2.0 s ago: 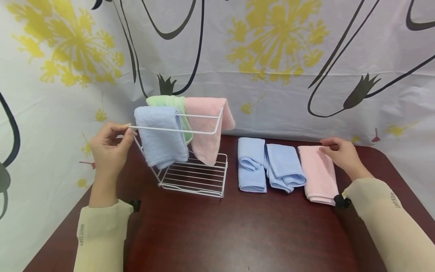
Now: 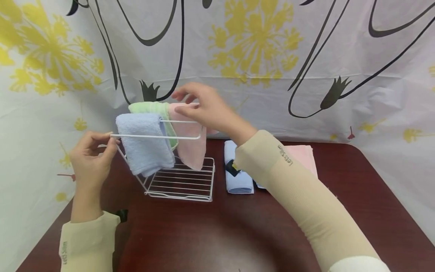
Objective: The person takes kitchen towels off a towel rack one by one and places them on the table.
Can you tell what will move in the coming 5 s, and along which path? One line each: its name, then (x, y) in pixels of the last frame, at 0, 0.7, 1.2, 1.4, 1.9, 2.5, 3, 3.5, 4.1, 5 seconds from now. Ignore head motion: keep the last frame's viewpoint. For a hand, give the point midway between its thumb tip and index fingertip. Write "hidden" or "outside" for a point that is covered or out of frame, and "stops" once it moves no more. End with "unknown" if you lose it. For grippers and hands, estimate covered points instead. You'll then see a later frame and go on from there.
blue towel: (145, 144) (145, 144) (147, 144) (149, 145) (152, 144) (151, 141) (159, 138) (170, 135) (181, 130) (196, 104)
right hand: (178, 103) (149, 119) (150, 123) (152, 121) (154, 120) (154, 113) (165, 112) (179, 111) (196, 107) (226, 92)

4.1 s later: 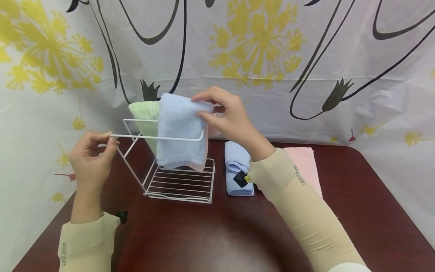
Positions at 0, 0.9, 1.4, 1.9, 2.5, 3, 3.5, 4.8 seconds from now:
blue towel: (182, 131) (198, 105) (208, 99) (237, 99) (253, 123) (255, 159) (247, 196) (236, 204)
right hand: (198, 108) (229, 92) (245, 92) (275, 87) (290, 104) (279, 134) (263, 168) (248, 177)

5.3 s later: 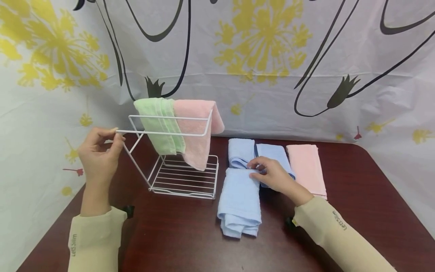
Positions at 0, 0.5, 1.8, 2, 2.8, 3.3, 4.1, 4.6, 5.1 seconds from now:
pink towel: (197, 130) (197, 130) (195, 131) (194, 131) (198, 129) (197, 122) (206, 93) (230, 78) (251, 89)
right hand: (253, 171) (243, 140) (208, 103) (204, 103) (203, 100) (206, 97) (226, 83) (257, 78) (277, 86)

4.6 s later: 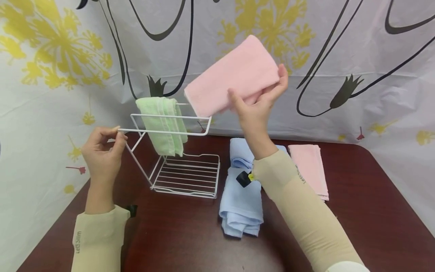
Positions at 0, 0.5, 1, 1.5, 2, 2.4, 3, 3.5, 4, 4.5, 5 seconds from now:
pink towel: (232, 77) (253, 88) (263, 107) (274, 131) (284, 158) (291, 185) (283, 206) stops
right hand: (259, 77) (280, 86) (283, 104) (294, 124) (303, 144) (305, 167) (290, 187) (289, 191) (289, 191) (303, 188) (306, 173)

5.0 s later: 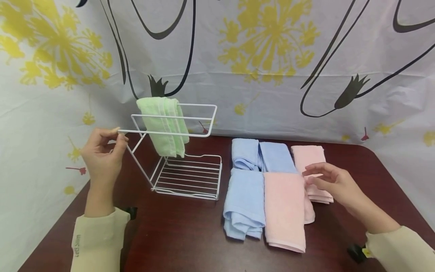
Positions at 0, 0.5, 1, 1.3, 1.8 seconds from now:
right hand: (310, 175) (292, 155) (266, 121) (242, 104) (197, 93)

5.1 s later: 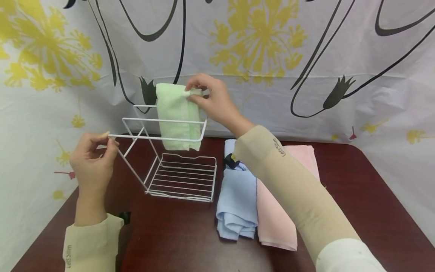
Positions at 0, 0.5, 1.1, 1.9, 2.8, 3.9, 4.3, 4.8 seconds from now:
green towel: (179, 116) (191, 106) (199, 100) (216, 87) (261, 109) (337, 181) (347, 214) (328, 221)
right hand: (191, 93) (210, 84) (227, 82) (250, 81) (295, 96) (365, 159) (366, 184) (340, 189)

